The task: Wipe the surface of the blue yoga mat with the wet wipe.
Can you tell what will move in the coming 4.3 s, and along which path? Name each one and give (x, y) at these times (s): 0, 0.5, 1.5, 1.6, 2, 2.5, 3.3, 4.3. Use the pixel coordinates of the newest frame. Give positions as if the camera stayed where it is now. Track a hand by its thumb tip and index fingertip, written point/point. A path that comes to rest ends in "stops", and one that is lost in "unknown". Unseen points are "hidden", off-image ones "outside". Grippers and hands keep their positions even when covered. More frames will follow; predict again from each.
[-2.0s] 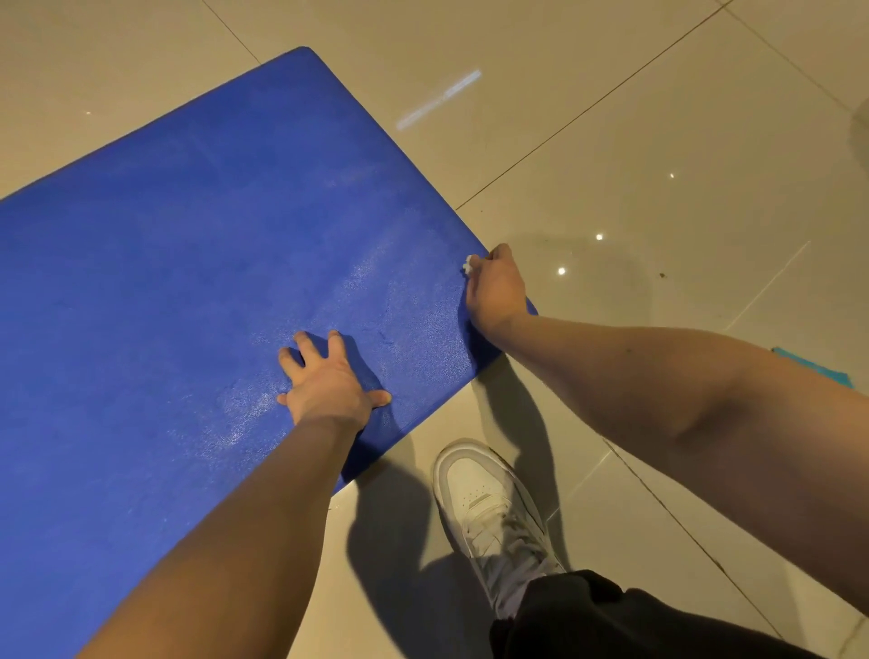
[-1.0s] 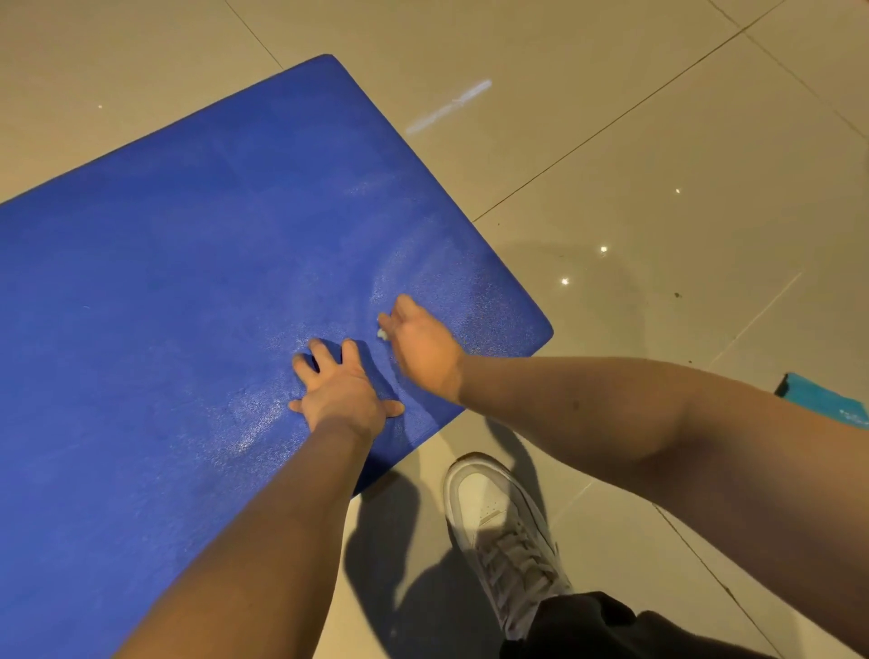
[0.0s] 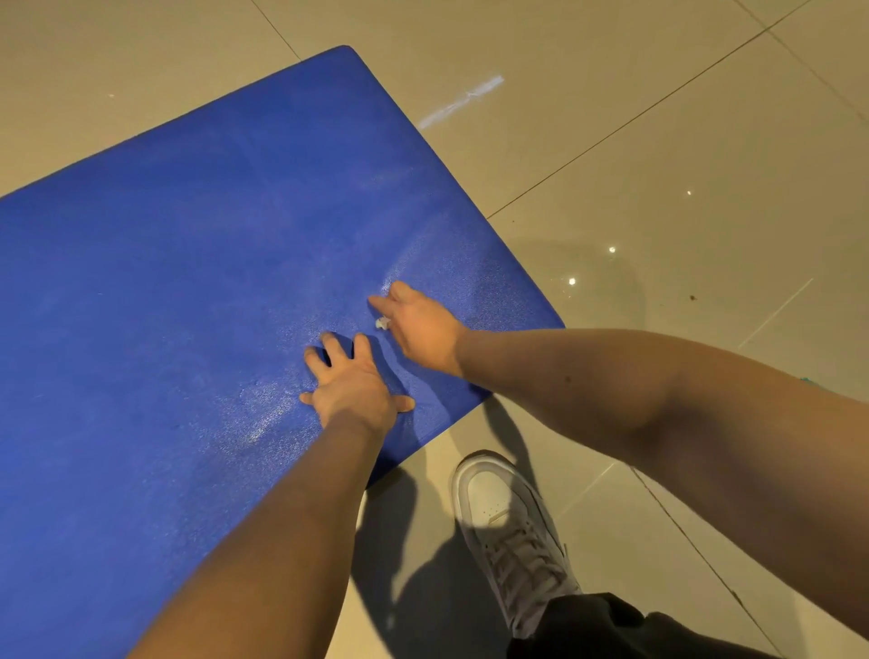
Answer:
crumpled white wet wipe: (383, 323) (472, 235) (482, 226) (474, 230) (415, 264) (436, 241) (357, 268) (363, 222)
left hand: (413, 402)/(361, 337) (413, 401)/(360, 334) (413, 400)/(359, 333) (414, 401)/(359, 334) (413, 404)/(360, 338) (381, 354)/(337, 324) (354, 340)/(289, 285) (357, 339)/(294, 290)
right hand: (402, 324)/(382, 306) (482, 238)/(480, 235) (499, 235)/(491, 228) (497, 239)/(483, 240) (426, 269)/(417, 265) (438, 252)/(455, 250) (375, 288)/(371, 288) (367, 234)/(377, 233)

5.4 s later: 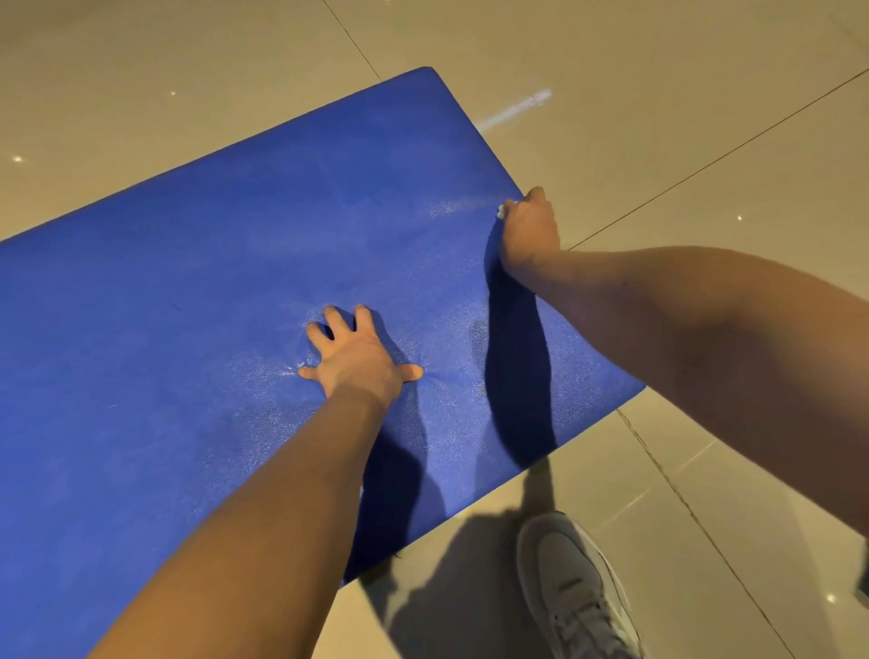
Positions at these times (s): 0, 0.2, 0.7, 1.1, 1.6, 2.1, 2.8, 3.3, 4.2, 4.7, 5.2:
crumpled white wet wipe: (502, 211) (443, 251) (423, 327) (437, 354) (471, 400) (441, 310) (457, 235) (488, 202) (385, 236) (464, 178) (454, 167)
left hand: (423, 371)/(361, 312) (423, 371)/(363, 315) (406, 360)/(357, 322) (436, 377)/(431, 359) (489, 399)/(452, 440) (433, 352)/(425, 366) (454, 250)/(453, 246) (368, 288)/(322, 253) (380, 299)/(318, 244) (355, 289)/(275, 241) (353, 294)/(276, 241)
right hand: (518, 233)/(494, 231) (464, 269)/(452, 262) (440, 312)/(426, 315) (453, 346)/(447, 342) (536, 371)/(528, 376) (449, 298)/(447, 322) (462, 235)/(461, 229) (504, 186)/(496, 189) (407, 247)/(393, 240) (469, 203)/(459, 191) (461, 179)/(471, 186)

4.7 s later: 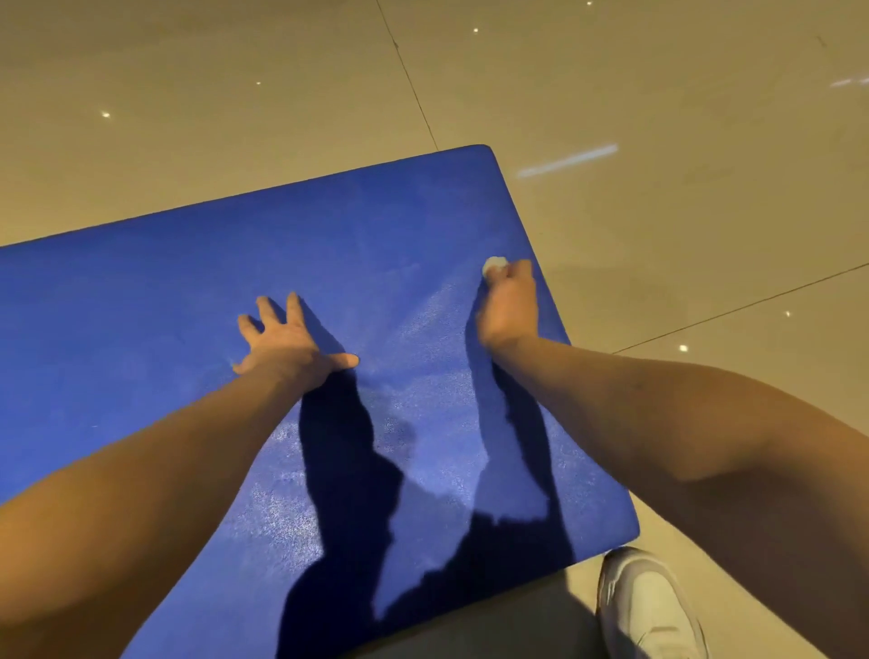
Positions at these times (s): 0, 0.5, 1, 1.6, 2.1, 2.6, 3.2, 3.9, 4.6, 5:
crumpled white wet wipe: (494, 268) (486, 259) (407, 269) (500, 227) (421, 236) (387, 238) (499, 193) (481, 178) (465, 156) (417, 153)
right hand: (494, 293)/(487, 280) (489, 272)/(499, 280) (416, 295)/(410, 283) (503, 284)/(490, 284) (428, 252)/(431, 253) (413, 278)/(399, 288) (495, 237)/(487, 235) (485, 199)/(476, 192) (473, 173)/(467, 172) (432, 176)/(412, 178)

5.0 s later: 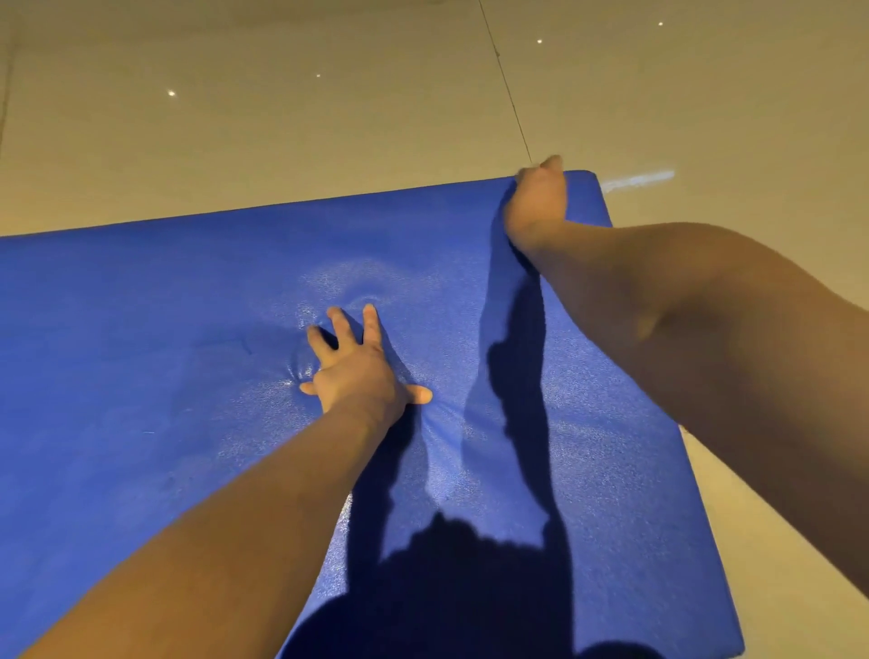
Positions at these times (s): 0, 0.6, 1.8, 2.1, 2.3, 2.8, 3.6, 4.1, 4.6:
crumpled white wet wipe: (521, 174) (559, 183) (431, 290) (385, 346) (511, 310) (381, 415) (385, 466) (479, 448) (412, 529)
left hand: (430, 396)/(369, 302) (432, 397)/(369, 303) (406, 415)/(360, 336) (370, 444)/(326, 381) (366, 464)/(323, 401) (365, 499)/(331, 424) (364, 497)/(332, 426) (388, 531)/(339, 455) (374, 563)/(339, 497)
right hand: (535, 202)/(510, 201) (559, 203)/(555, 199) (443, 318)/(429, 302) (404, 365)/(391, 355) (523, 336)/(515, 321) (401, 432)/(383, 427) (409, 491)/(394, 465) (485, 483)/(476, 452) (440, 544)/(425, 515)

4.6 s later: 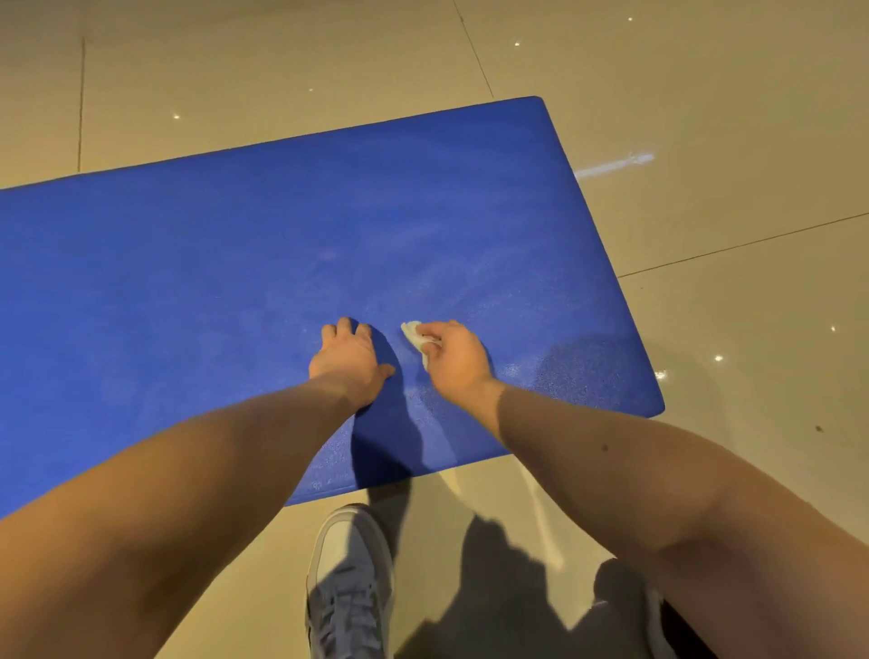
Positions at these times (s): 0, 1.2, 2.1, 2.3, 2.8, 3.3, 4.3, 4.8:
crumpled white wet wipe: (415, 338) (373, 425) (439, 392) (444, 394) (452, 374) (448, 343) (373, 411) (459, 389)
left hand: (389, 365)/(361, 327) (375, 416)/(356, 430) (447, 415)/(422, 416) (435, 404)/(425, 403) (361, 428)/(329, 376) (362, 432)/(328, 371) (371, 445)/(329, 372) (372, 447)/(328, 372)
right hand: (436, 344)/(425, 333) (392, 437)/(395, 443) (450, 393)/(450, 384) (457, 387)/(464, 383) (458, 379)/(467, 359) (460, 349)/(452, 343) (392, 422)/(379, 405) (470, 398)/(460, 398)

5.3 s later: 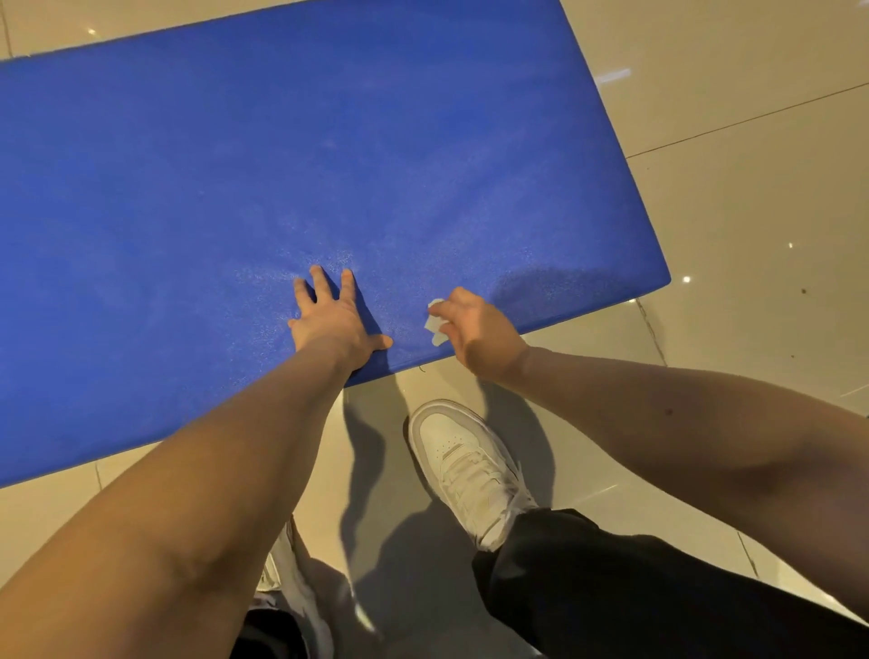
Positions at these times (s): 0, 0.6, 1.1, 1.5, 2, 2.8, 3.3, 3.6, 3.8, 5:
crumpled white wet wipe: (437, 322) (400, 326) (446, 322) (388, 348) (422, 359) (385, 343) (458, 286) (420, 287) (368, 323) (458, 194)
left hand: (391, 338)/(344, 267) (385, 340)/(345, 268) (364, 345)/(342, 271) (364, 346)/(342, 272) (363, 345)/(342, 271) (364, 344)/(343, 269) (364, 345)/(342, 270) (364, 343)/(343, 269) (364, 342)/(343, 271) (341, 332)/(280, 279)
right hand: (449, 323)/(436, 321) (410, 341)/(403, 342) (476, 330)/(474, 333) (389, 356)/(382, 354) (427, 358)/(436, 360) (390, 346)/(389, 347) (467, 291)/(458, 285) (419, 295)/(421, 302) (392, 340)/(389, 334) (466, 205)/(455, 202)

